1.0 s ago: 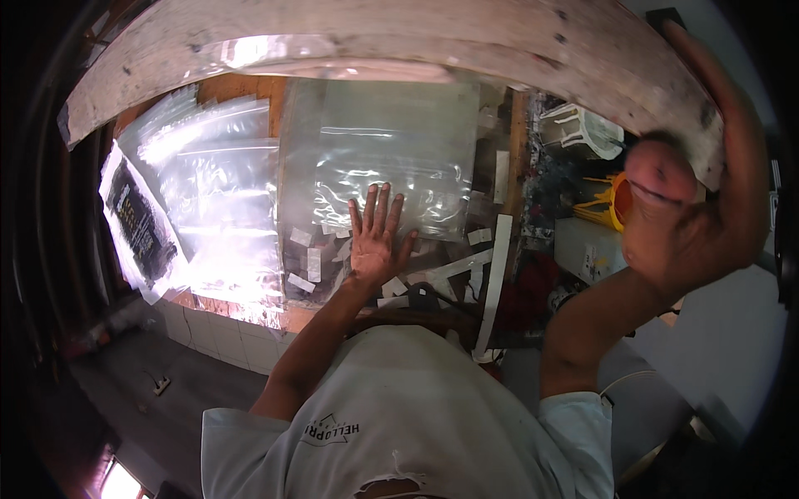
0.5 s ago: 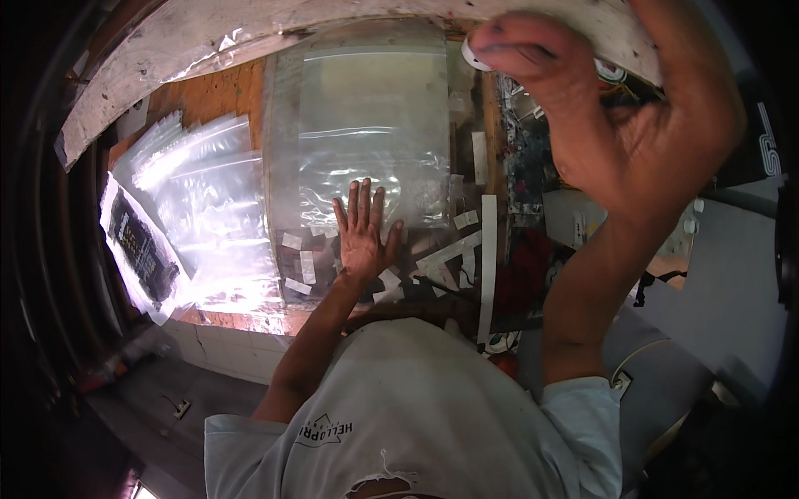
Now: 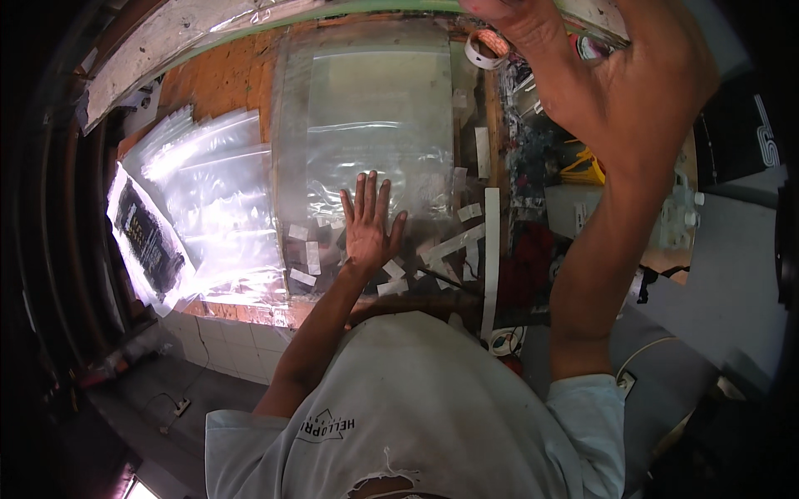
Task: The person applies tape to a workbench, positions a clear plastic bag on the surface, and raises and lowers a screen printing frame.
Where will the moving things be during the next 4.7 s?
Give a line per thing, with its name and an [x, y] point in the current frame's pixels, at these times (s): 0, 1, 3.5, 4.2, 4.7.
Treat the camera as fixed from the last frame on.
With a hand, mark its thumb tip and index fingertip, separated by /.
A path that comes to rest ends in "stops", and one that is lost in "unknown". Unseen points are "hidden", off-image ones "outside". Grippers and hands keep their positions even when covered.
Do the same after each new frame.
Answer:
wooden screen printing frame: [356, 5] [328, 2] [355, 9] outside outside
right hand: [443, 2]/outside outside [551, 25]/outside [559, 57]/[581, 10] [559, 31]/outside

